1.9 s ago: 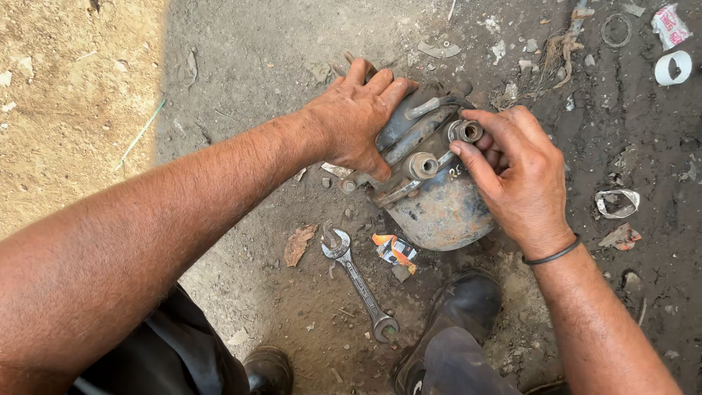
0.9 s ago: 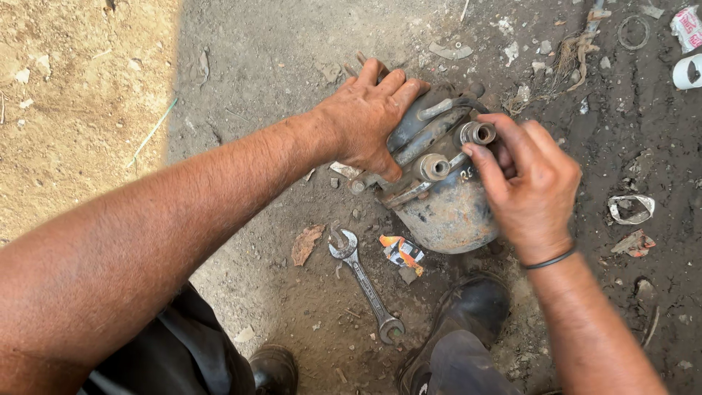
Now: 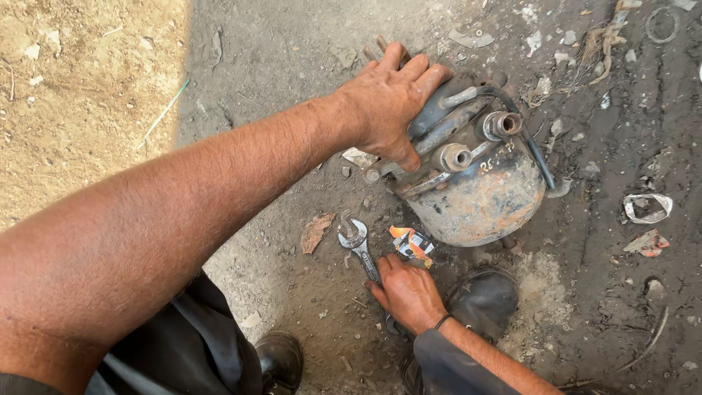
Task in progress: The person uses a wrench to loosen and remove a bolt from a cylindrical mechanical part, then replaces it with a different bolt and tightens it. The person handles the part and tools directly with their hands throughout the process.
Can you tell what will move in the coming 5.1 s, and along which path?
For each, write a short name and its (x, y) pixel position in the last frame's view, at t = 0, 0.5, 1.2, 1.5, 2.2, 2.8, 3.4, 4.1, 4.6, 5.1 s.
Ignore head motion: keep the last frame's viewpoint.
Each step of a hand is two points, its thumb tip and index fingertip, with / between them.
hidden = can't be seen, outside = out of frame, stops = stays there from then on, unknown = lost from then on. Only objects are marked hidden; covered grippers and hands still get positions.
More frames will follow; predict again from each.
silver double open-ended wrench: (372, 272) (367, 270) (417, 281) (397, 256) (508, 239) (438, 268) (452, 256) (586, 186) (401, 262) (386, 240)
left hand: (403, 169)/(444, 73) (398, 171)/(440, 76) (389, 170)/(434, 76) (386, 174)/(435, 74) (398, 175)/(443, 76) (396, 179)/(440, 78) (397, 177)/(442, 78) (397, 175)/(440, 78) (392, 174)/(439, 76) (390, 174)/(438, 78)
right hand: (370, 287)/(385, 272) (376, 289)/(379, 263) (397, 289)/(383, 275) (410, 239)/(390, 234) (471, 213)/(470, 226) (447, 244)/(425, 240) (457, 232)/(437, 235) (525, 178)/(536, 195) (416, 237)/(397, 233) (407, 224)/(385, 207)

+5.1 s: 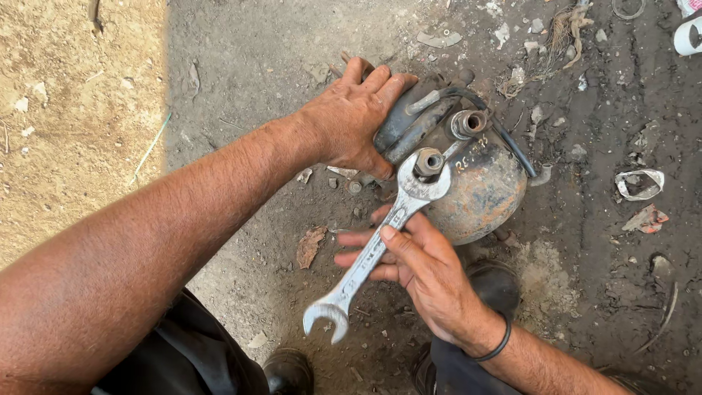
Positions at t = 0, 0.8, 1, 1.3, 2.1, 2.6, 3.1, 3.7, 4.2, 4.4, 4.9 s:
silver double open-ended wrench: (375, 248) (553, 182) (491, 243) (431, 253) (537, 178) (420, 274) (367, 238) (394, 251) (574, 184) (460, 270) (375, 264)
right hand: (396, 228)/(373, 214) (512, 179)/(530, 188) (483, 227)/(468, 227) (437, 237)/(417, 230) (493, 155)/(516, 160) (435, 252)/(413, 252) (390, 225)/(366, 215) (400, 220)/(380, 216) (527, 179)/(523, 189) (459, 253)/(442, 253) (391, 246)/(368, 239)

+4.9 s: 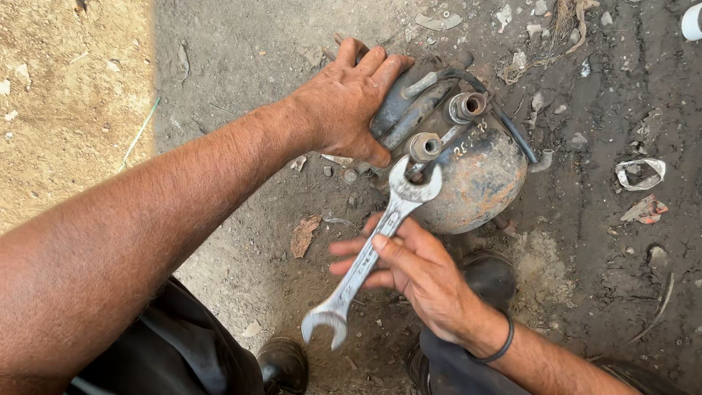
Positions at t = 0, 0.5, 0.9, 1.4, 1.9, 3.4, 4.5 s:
silver double open-ended wrench: (370, 253) (393, 237) (682, 39) (404, 266) (360, 264) stops
left hand: (376, 165)/(407, 59) (379, 165)/(410, 62) (376, 163)/(409, 64) (376, 166)/(409, 62) (376, 162)/(408, 60) (382, 163)/(412, 58) (393, 169)/(417, 71)
right hand: (386, 235)/(363, 228) (401, 213)/(385, 208) (652, 104)/(633, 135) (401, 266)/(398, 261) (407, 161)/(455, 142) (412, 148)/(463, 149) (417, 157)/(464, 163)

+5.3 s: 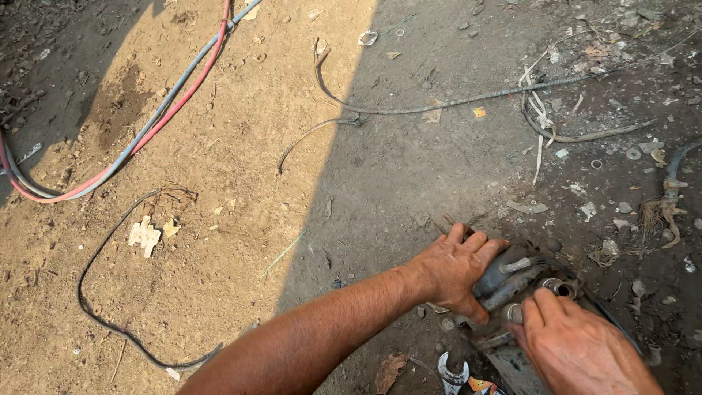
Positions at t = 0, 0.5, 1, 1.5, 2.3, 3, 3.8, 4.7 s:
hollow threaded hex bolt: (516, 314) (526, 314) hidden hidden (524, 318) (583, 355) (579, 359) (564, 353)
right hand: (535, 340)/(547, 322) (520, 334)/(546, 317) (509, 341)/(498, 299) (535, 340)/(511, 299) (531, 345)/(519, 309) (584, 374)/(585, 335) (578, 378)/(586, 339) (559, 369)/(563, 332)

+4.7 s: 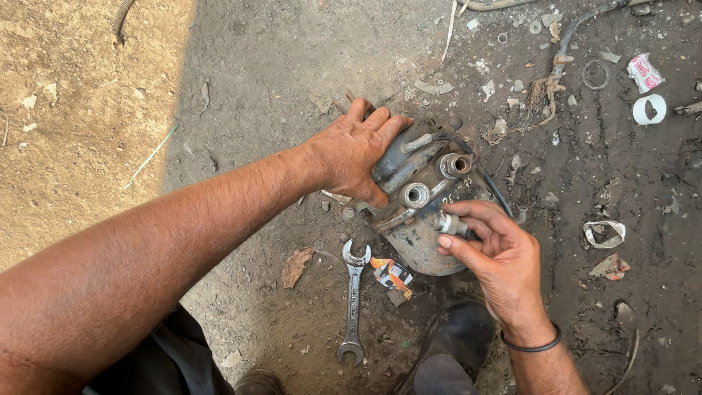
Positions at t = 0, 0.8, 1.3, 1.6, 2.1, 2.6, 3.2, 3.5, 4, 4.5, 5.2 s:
hollow threaded hex bolt: (452, 225) (452, 205) (421, 195) stops
right hand: (446, 239)/(453, 207) (444, 218)/(452, 189) (417, 213)/(420, 182) (408, 209)/(432, 185) (424, 211)/(416, 184) (409, 208)/(425, 181) (418, 209)/(426, 170) (416, 211)/(423, 174) (399, 201)/(428, 176) (410, 210)/(426, 176) (400, 197)/(430, 169)

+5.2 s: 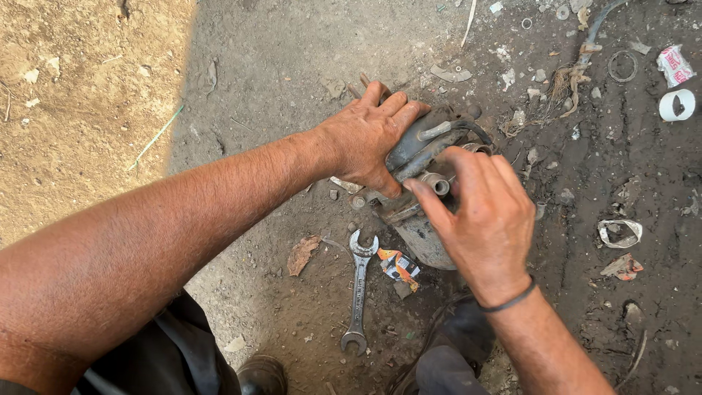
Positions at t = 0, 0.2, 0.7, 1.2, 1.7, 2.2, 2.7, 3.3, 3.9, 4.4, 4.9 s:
left hand: (389, 198)/(425, 106) (387, 198)/(424, 108) (387, 199)/(424, 108) (387, 199)/(423, 107) (382, 199)/(420, 110) (380, 197)/(418, 109) (381, 197)/(421, 108) (382, 196)/(420, 109) (383, 199)/(421, 110) (384, 197)/(420, 110) (373, 203)/(409, 105)
right hand: (412, 188)/(444, 160) (425, 207)/(436, 165) (415, 199)/(448, 157) (411, 201)/(444, 159) (430, 207)/(427, 168) (463, 201)/(460, 197) (435, 212)/(449, 195) (484, 185)/(507, 148) (467, 178)/(472, 125) (469, 170)/(489, 135) (503, 210)/(525, 198)

